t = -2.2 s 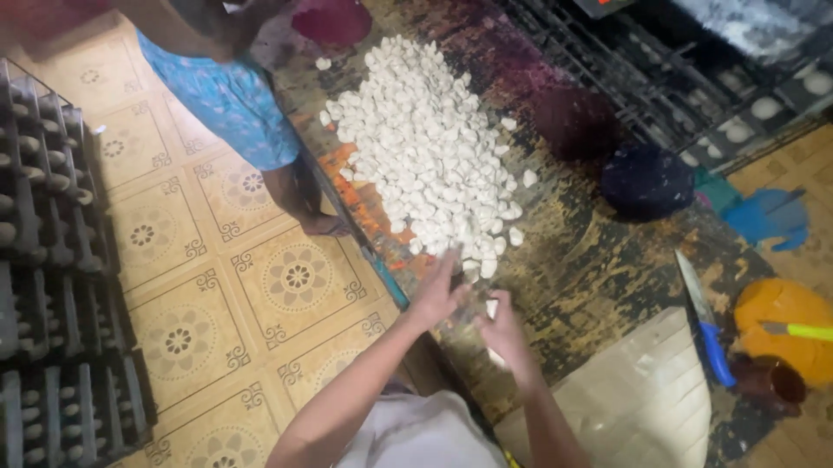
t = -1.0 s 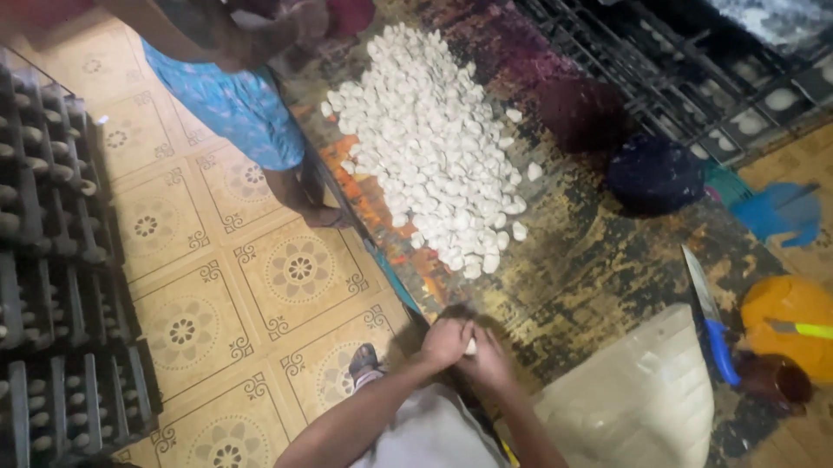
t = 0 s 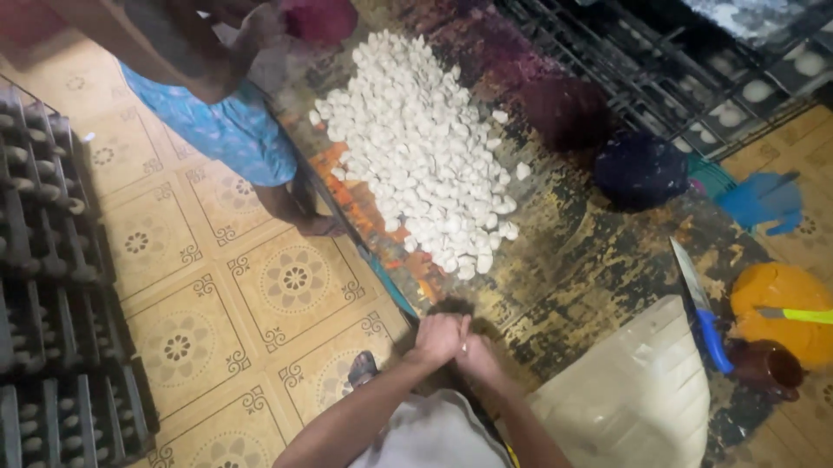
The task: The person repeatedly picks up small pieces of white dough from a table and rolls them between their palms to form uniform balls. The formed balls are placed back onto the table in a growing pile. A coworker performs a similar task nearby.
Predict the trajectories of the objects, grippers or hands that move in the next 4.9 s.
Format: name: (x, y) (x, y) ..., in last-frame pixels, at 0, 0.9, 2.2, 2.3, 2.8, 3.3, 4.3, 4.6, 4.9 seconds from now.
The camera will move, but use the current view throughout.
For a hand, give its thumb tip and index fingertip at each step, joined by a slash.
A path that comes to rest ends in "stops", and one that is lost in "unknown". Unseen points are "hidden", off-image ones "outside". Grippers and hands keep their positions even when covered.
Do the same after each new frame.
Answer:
short strip of white dough: (465, 346) (466, 342) (451, 343) (487, 314) (463, 340) (492, 326) hidden hidden hidden
left hand: (468, 318)/(459, 340) (467, 314)/(462, 341) (467, 261)/(457, 254) (473, 268)/(462, 230) (462, 311)/(458, 338) (481, 295)/(470, 263) (428, 254)/(431, 226) (467, 366)/(468, 366) (555, 395)/(546, 393)
right hand: (457, 333)/(461, 342) (456, 331)/(459, 342) (440, 343)/(439, 337) (474, 311)/(484, 297) (457, 318)/(448, 335) (478, 338)/(491, 318) (429, 310)/(439, 312) (474, 357)/(466, 365) (609, 405)/(608, 395)

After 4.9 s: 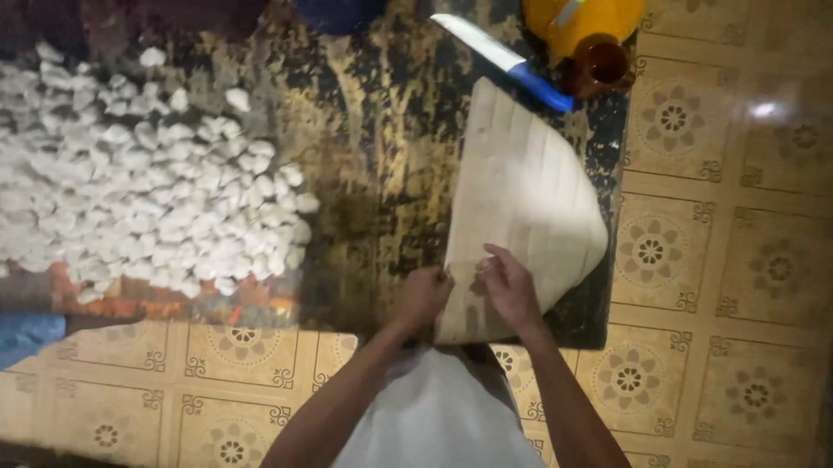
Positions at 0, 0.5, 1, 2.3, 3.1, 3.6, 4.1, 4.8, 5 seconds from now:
long strip of white dough: (456, 221) (483, 188) (426, 244) (428, 275) (411, 266) (417, 273) (415, 274) (425, 256) (423, 259)
left hand: (452, 283)/(448, 284) (501, 88)/(501, 66) (394, 282)/(391, 272) (376, 330)/(371, 295) (309, 345)/(301, 317) (303, 342)/(330, 352) (261, 306)/(277, 318) (320, 297)/(337, 322) (304, 277)/(323, 298)
right hand: (486, 264)/(484, 248) (514, 142)/(521, 101) (465, 215)/(456, 204) (495, 247)/(482, 219) (373, 320)/(369, 301) (327, 366)/(314, 336) (334, 351)/(343, 339) (341, 333)/(326, 286) (354, 317)/(359, 318)

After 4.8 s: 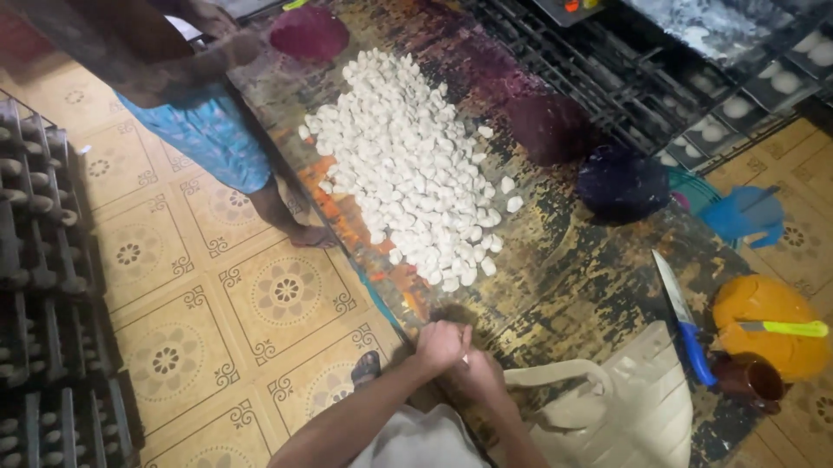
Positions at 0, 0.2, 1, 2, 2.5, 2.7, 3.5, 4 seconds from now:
long strip of white dough: (566, 371) (566, 371) (564, 372) (576, 366) (581, 378) (578, 377) (566, 374) (572, 383)
left hand: (469, 326)/(459, 351) (482, 305)/(470, 328) (471, 355)/(456, 367) (483, 339)/(469, 364) (489, 362)/(483, 346) (477, 341)/(464, 357) (478, 339)/(465, 359) (469, 352)/(471, 353)
right hand: (454, 361)/(470, 324) (473, 360)/(472, 364) (467, 375)/(477, 350) (461, 358)/(468, 353) (465, 352)/(475, 330) (458, 362)/(469, 346) (465, 355)/(471, 363) (468, 364)/(475, 340)

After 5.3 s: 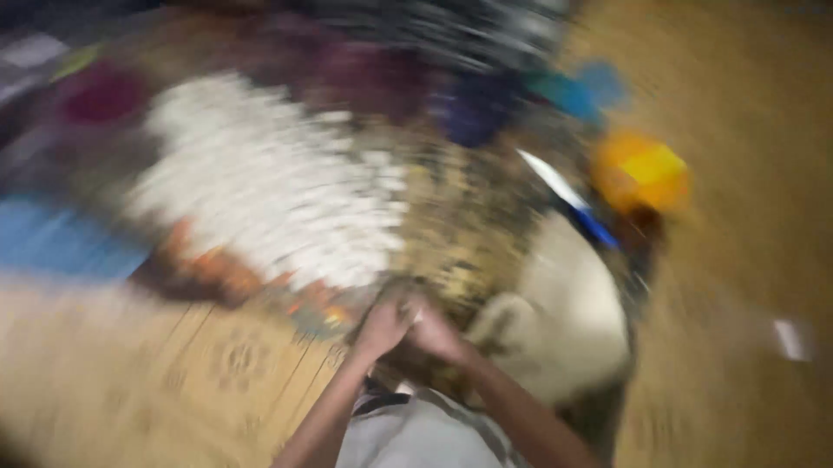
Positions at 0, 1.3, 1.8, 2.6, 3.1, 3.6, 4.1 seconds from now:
long strip of white dough: (497, 309) (492, 323) (474, 333) (474, 317) (465, 327) (471, 335) (453, 342)
left hand: (410, 308)/(418, 287) (397, 289)/(380, 289) (391, 310)/(381, 333) (395, 302)/(391, 327) (391, 326)/(392, 335) (387, 286)/(382, 277) (381, 307)/(391, 317)
right hand: (402, 314)/(393, 309) (401, 334)/(403, 333) (411, 343)/(414, 350) (380, 341)/(392, 342) (401, 350)/(397, 321) (400, 311)/(405, 289) (401, 338)/(408, 343)

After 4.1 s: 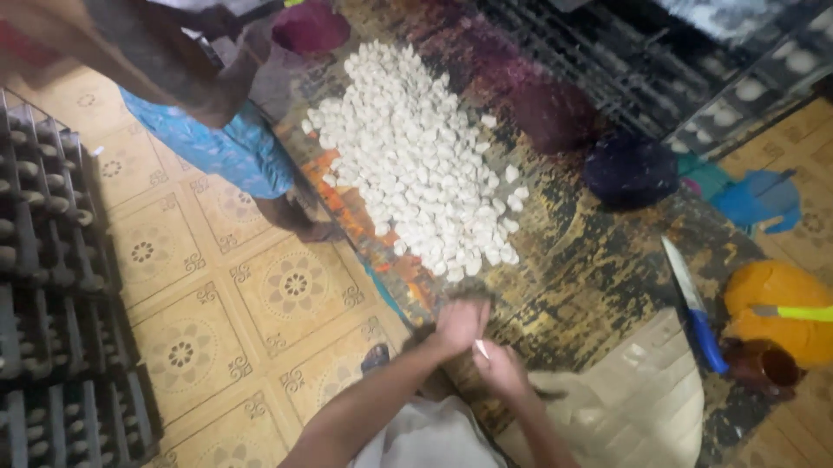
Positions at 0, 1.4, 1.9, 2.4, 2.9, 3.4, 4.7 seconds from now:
long strip of white dough: (527, 381) (529, 376) (529, 374) (501, 361) (493, 359) (488, 353) (477, 358)
left hand: (473, 315)/(479, 327) (491, 334)/(483, 346) (498, 333)/(488, 359) (482, 352)/(479, 352) (494, 309)/(480, 330) (481, 341)/(474, 349) (468, 286)/(475, 306)
right hand: (478, 351)/(480, 358) (484, 357)/(488, 333) (490, 355)/(491, 350) (484, 354)/(484, 340) (488, 363)/(484, 365) (476, 367)/(489, 335) (470, 357)/(471, 354)

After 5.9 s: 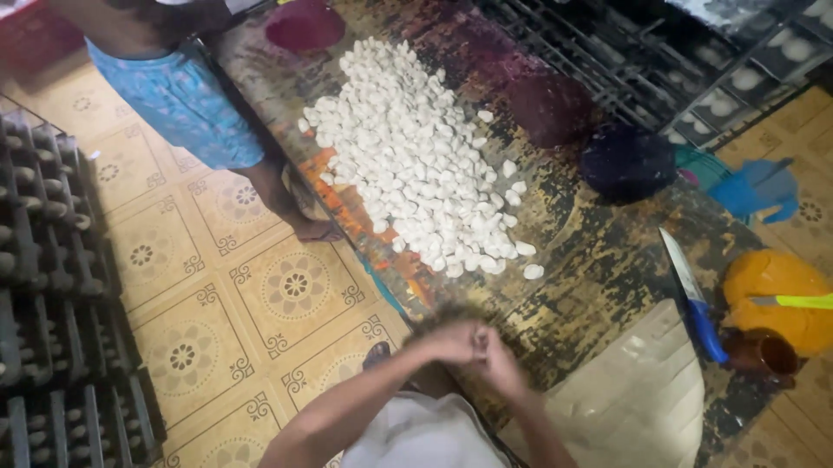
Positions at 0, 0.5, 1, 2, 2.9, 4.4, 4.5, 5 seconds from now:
left hand: (483, 352)/(481, 356) (478, 332)/(478, 353) (483, 362)/(482, 366) (477, 354)/(479, 346) (475, 234)/(495, 211) (472, 200)/(478, 179) (488, 285)/(492, 279) (556, 402)/(550, 396)
right hand: (465, 362)/(475, 335) (474, 340)/(473, 369) (465, 367)/(467, 359) (505, 380)/(509, 398) (509, 253)/(521, 245) (523, 259)/(521, 257) (503, 288)/(512, 277) (640, 393)/(645, 383)

